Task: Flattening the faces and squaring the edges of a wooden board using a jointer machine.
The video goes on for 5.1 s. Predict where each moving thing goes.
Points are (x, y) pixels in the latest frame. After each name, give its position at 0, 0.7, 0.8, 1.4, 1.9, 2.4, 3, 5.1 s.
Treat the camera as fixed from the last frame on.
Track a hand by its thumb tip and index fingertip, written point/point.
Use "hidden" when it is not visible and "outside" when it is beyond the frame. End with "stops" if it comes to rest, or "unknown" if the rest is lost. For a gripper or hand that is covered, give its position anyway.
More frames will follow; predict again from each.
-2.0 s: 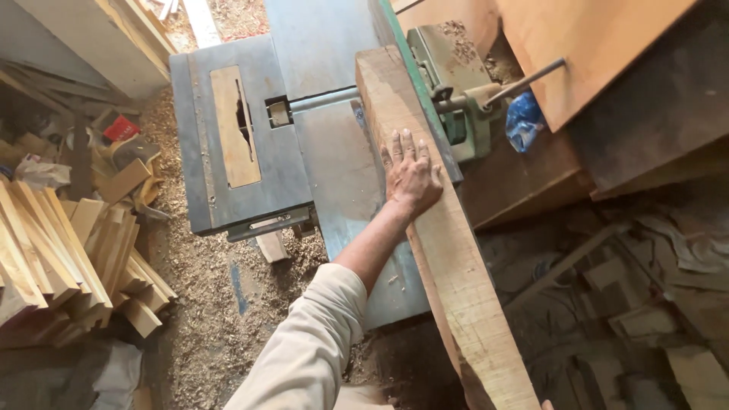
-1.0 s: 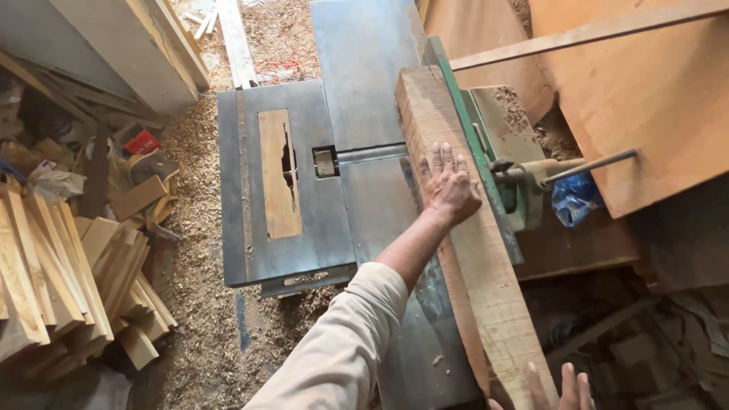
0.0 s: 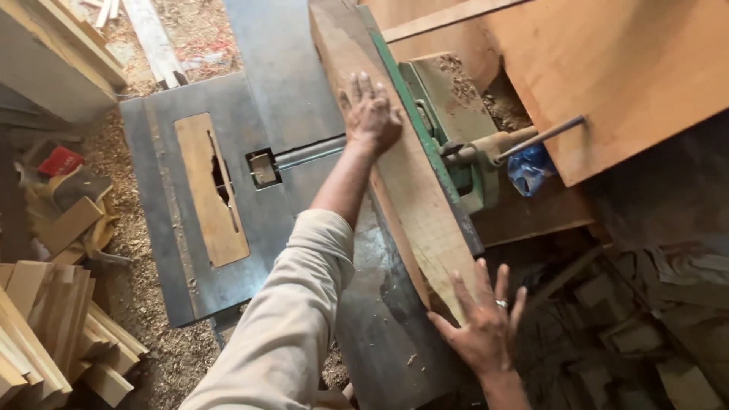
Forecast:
thick wooden board: (396, 159) (363, 67) (350, 45) outside outside outside (230, 120) (471, 281)
left hand: (397, 110)/(377, 83) (376, 49)/(368, 35) (376, 59)/(368, 57) (147, 178)/(117, 174) (153, 195)/(124, 197) (155, 180)/(128, 186) (157, 197)/(138, 197) (492, 247)/(479, 225)
right hand: (432, 318)/(453, 271) (385, 202)/(409, 162) (378, 182)/(402, 142) (338, 121)/(357, 78) (321, 92)/(339, 51) (225, 48)/(245, 4) (204, 259)/(226, 207) outside

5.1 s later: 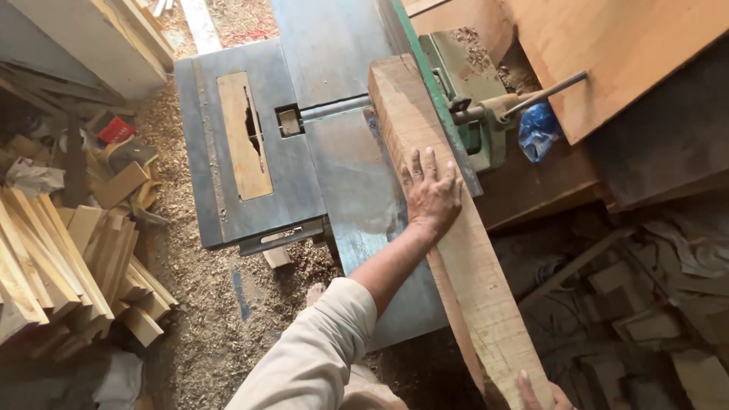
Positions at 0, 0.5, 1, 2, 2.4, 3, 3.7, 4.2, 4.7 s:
thick wooden board: (450, 228) (441, 210) (430, 174) (398, 93) (384, 48) (369, 21) outside outside outside
left hand: (460, 181)/(450, 163) (451, 164)/(444, 147) (440, 132)/(433, 116) (410, 57)/(406, 48) (393, 25)/(390, 17) outside (201, 51)/(189, 40) (199, 136)/(170, 128) (190, 117)/(165, 107)
right hand: outside/(515, 384) (484, 401)/(504, 349) (474, 352)/(495, 303) (425, 234)/(455, 190) (411, 190)/(437, 150) (396, 148)/(421, 108) (373, 112)/(397, 72) (344, 90)/(368, 50) (330, 39)/(352, 0)

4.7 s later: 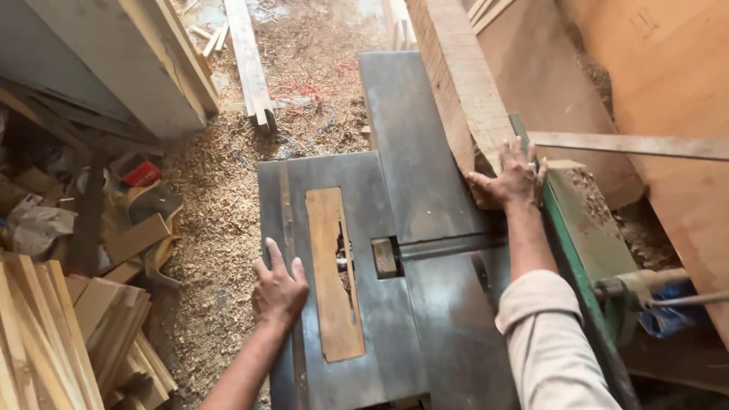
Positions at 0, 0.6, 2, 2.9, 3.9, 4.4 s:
thick wooden board: (458, 80) (411, 107) outside outside outside outside
left hand: (299, 256)/(266, 234) (298, 246)/(267, 223) outside outside outside outside
right hand: (469, 176)/(505, 139) (362, 164)/(395, 136) outside outside outside outside

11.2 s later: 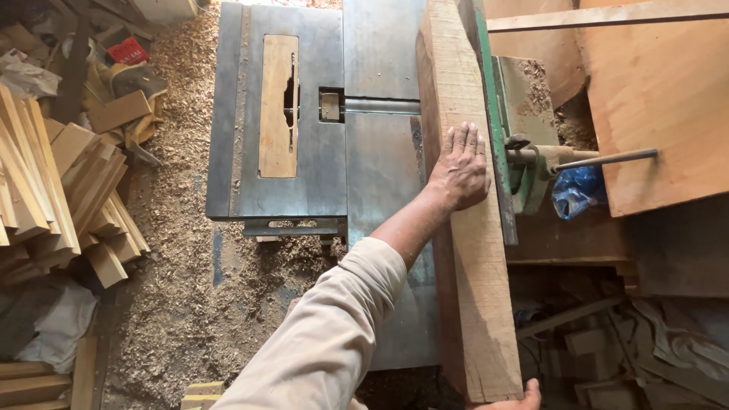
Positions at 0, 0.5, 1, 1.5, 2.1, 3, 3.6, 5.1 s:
thick wooden board: (467, 194) (464, 173) (460, 161) (458, 146) (452, 123) (449, 108) (441, 96) (427, 80)
left hand: (485, 172)/(476, 136) (482, 159)/(474, 123) (481, 147)/(472, 111) (478, 127)/(471, 94) (473, 107)/(464, 72) (468, 87)/(460, 54) (461, 69)/(460, 45) (222, 156)/(189, 148)

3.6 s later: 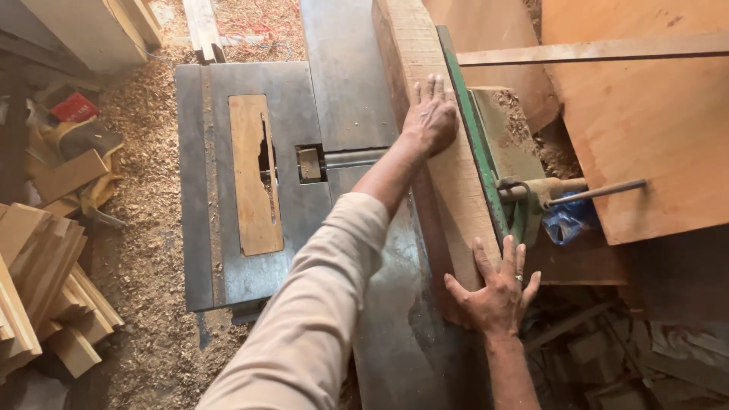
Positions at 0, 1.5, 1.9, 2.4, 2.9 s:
thick wooden board: (435, 142) (420, 130) (420, 126) (421, 119) (418, 108)
left hand: (451, 111)/(447, 84) (202, 233)/(162, 228) stops
right hand: (446, 279)/(474, 239) (430, 237)/(459, 198) (428, 224)/(458, 186) (428, 210)/(456, 171) (424, 192)/(453, 156)

